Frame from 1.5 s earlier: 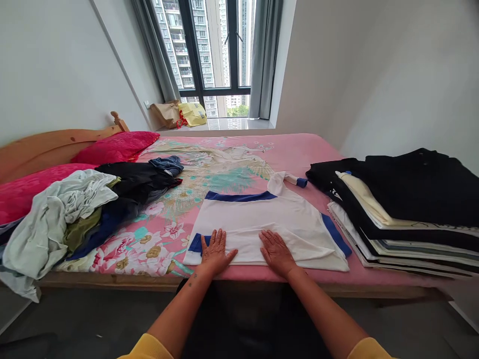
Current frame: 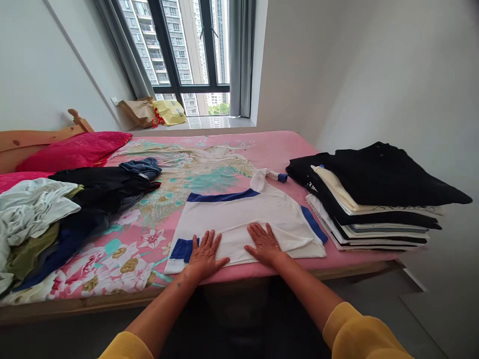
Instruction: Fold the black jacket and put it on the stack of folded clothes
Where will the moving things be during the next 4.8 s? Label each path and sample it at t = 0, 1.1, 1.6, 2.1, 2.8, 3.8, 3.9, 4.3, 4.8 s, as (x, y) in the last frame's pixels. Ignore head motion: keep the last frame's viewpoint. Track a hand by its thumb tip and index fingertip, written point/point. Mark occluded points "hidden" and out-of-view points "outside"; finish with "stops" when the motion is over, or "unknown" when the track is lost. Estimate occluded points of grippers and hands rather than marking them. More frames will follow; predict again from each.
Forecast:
left hand: (227, 258)/(221, 235) (223, 260)/(219, 237) (208, 257)/(207, 239) (197, 244)/(195, 240) (195, 241)/(194, 238) (206, 247)/(213, 240) (213, 248)/(215, 237) (215, 248)/(215, 236) (253, 243)/(259, 237)
right hand: (246, 246)/(248, 227) (260, 245)/(257, 230) (256, 251)/(253, 235) (258, 254)/(255, 238) (262, 252)/(259, 237) (247, 256)/(243, 243) (245, 256)/(242, 241) (311, 252)/(304, 235) (322, 246)/(312, 237)

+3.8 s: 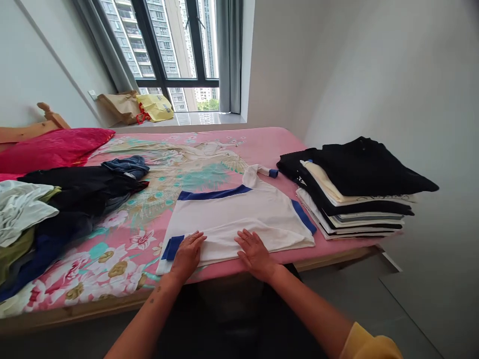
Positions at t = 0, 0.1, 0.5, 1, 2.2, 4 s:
white long-sleeve shirt with blue trim: (234, 219) (234, 219) (234, 219) (234, 219) (234, 219) (225, 212)
left hand: (199, 245)/(206, 238) (205, 246)/(208, 235) (208, 246)/(207, 234) (246, 238)/(251, 232) (185, 212)/(191, 206) (184, 198)/(185, 193)
right hand: (241, 251)/(236, 239) (238, 251)/(235, 238) (301, 243)/(295, 228) (311, 237)/(302, 229) (252, 213)/(249, 207) (268, 167)/(269, 169)

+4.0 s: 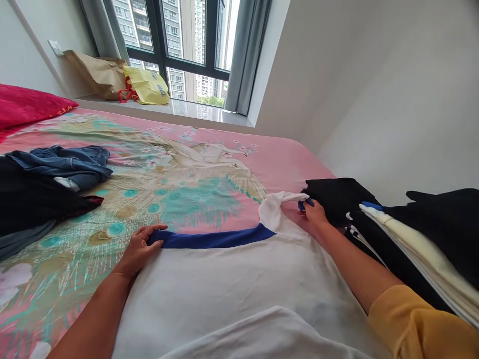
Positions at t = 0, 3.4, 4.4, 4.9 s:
white long-sleeve shirt with blue trim: (239, 289) outside (248, 328) (242, 334)
left hand: (163, 240)/(166, 228) outside/(115, 349) (165, 311)/(165, 277) (171, 311)/(173, 280)
right hand: (303, 200)/(303, 203) (334, 302)/(330, 301) unknown

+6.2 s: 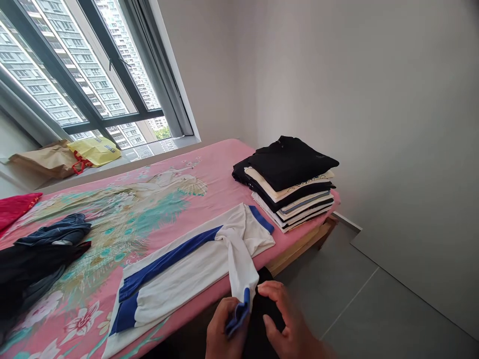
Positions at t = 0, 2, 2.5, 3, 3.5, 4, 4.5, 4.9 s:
white long-sleeve shirt with blue trim: (196, 267) hidden (198, 267) (204, 264) (209, 262) (206, 263) (198, 267) (194, 276)
right hand: (268, 317)/(260, 292) (243, 217)/(241, 207) (243, 207)/(242, 202) (240, 219)/(238, 212) (241, 221)/(239, 215) (224, 322)/(223, 311) outside/(213, 342) outside

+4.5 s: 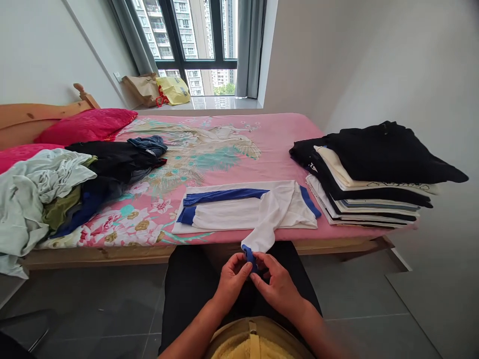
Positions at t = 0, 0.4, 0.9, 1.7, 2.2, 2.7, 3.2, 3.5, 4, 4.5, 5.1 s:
white long-sleeve shirt with blue trim: (241, 207) (240, 217) (242, 217) (241, 216) (241, 215) stops
left hand: (252, 264)/(252, 259) (261, 278)/(259, 275) (261, 279)/(257, 283) (263, 290)/(263, 277) (266, 284)/(258, 272) (263, 257)/(262, 265) (259, 247)/(259, 251) (262, 245)/(260, 249) stops
right hand: (255, 274)/(253, 256) (262, 285)/(258, 267) (275, 280)/(272, 278) (280, 293)/(269, 287) (283, 270)/(279, 267) (270, 265)/(267, 260) (279, 260)/(274, 259) (283, 261)/(278, 257) (274, 263)/(279, 254) (270, 268)/(271, 270) (274, 268)/(268, 264)

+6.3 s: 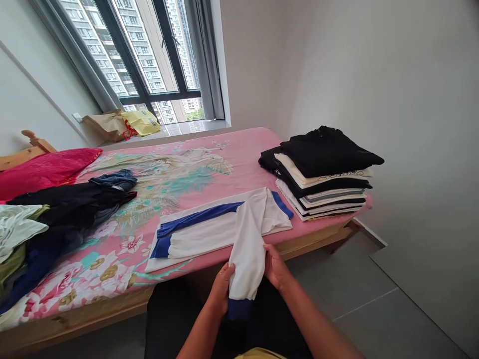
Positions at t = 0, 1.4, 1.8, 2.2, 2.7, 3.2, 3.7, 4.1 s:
left hand: (239, 266)/(239, 261) (235, 224)/(240, 221) (235, 227)/(241, 222) (234, 228)/(241, 222) (234, 226)/(239, 222) (229, 272)/(229, 275) (247, 274)/(241, 262) (246, 283)/(246, 279)
right hand: (262, 246)/(256, 244) (262, 235)/(261, 239) (264, 223)/(265, 228) (269, 219)/(270, 222) (260, 214)/(254, 210) (255, 227)/(251, 219) stops

